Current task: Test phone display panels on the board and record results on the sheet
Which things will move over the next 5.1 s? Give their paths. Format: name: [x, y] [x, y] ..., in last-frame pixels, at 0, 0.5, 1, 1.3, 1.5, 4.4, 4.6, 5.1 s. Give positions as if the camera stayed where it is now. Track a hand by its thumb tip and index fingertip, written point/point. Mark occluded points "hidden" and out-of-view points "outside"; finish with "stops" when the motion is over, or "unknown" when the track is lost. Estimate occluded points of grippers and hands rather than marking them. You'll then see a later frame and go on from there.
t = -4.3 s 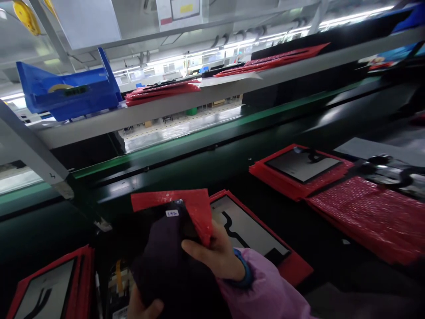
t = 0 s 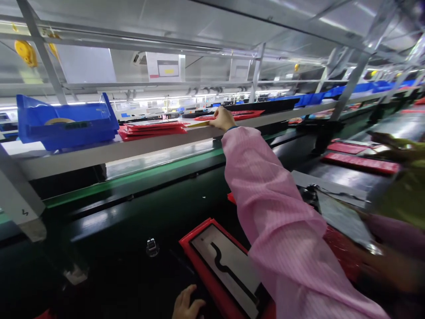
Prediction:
white printed report sheet: [198, 124] [200, 125] [211, 110] [217, 121] [221, 129] [136, 255] [130, 257] [141, 260]
left hand: outside/[204, 305] outside/[210, 310] outside/[210, 311] outside/[211, 311] outside/[211, 311] [142, 285]/[136, 279] [144, 287]/[134, 279] [132, 294]/[117, 281]
right hand: [206, 123]/[211, 118] [210, 126]/[210, 126] [225, 103]/[221, 102] unknown

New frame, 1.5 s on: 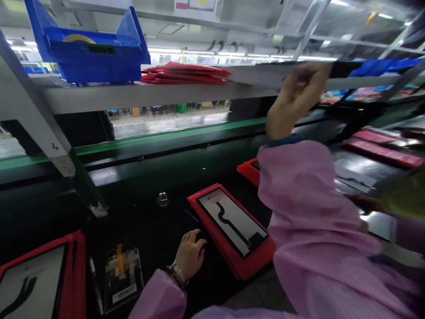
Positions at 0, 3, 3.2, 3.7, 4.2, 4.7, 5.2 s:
white printed report sheet: [272, 74] [154, 199] [149, 200] [158, 203] [165, 202] [154, 216] [161, 221]
blue ballpoint pen: [192, 215] [192, 215] [192, 215] hidden hidden hidden [206, 208]
left hand: [199, 251]/[208, 245] [156, 222]/[150, 217] [158, 224]/[149, 217] [149, 226]/[134, 218] [159, 231]/[154, 229] [159, 244]/[150, 245] [162, 251]/[155, 250]

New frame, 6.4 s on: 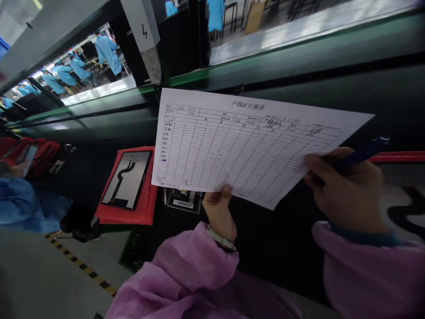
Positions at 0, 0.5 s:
white printed report sheet: [249, 144] [241, 182]
blue ballpoint pen: [357, 157] [312, 158]
left hand: [233, 184]/[225, 181] [290, 253]/[290, 246]
right hand: [295, 161]/[319, 161] [298, 166]/[300, 166]

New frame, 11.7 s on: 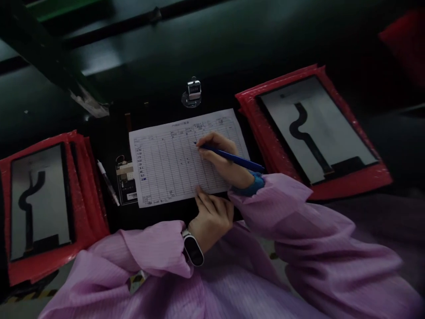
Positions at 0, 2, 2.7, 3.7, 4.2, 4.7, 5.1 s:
blue ballpoint pen: [230, 157] [219, 164] [235, 132] [230, 166] [264, 137] [226, 130] [224, 138]
right hand: [201, 150]/[199, 147] [190, 163]/[193, 153] [193, 133]/[204, 133] [199, 164]/[212, 173] [217, 128]/[221, 139] [187, 130]/[194, 131] [189, 135]/[195, 133]

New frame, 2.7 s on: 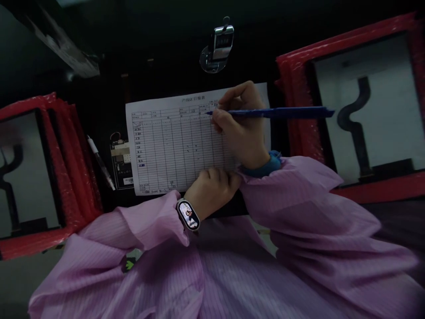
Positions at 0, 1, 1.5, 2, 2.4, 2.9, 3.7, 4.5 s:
blue ballpoint pen: [269, 113] [248, 157] [329, 124] [254, 109] [249, 119] [245, 119] [365, 182] [279, 215]
left hand: [226, 177]/[222, 179] [219, 190]/[216, 189] [219, 189]/[216, 189] [222, 191]/[217, 191] [221, 191]/[217, 191] [219, 189]/[216, 192] [265, 195]/[251, 200] [237, 174]/[227, 192]
right hand: [207, 109]/[222, 110] [208, 150]/[223, 162] [251, 104]/[252, 121] [199, 104]/[208, 107] [201, 111]/[210, 110] [201, 121]/[219, 129] [337, 157]/[306, 184] [248, 185]/[237, 200]

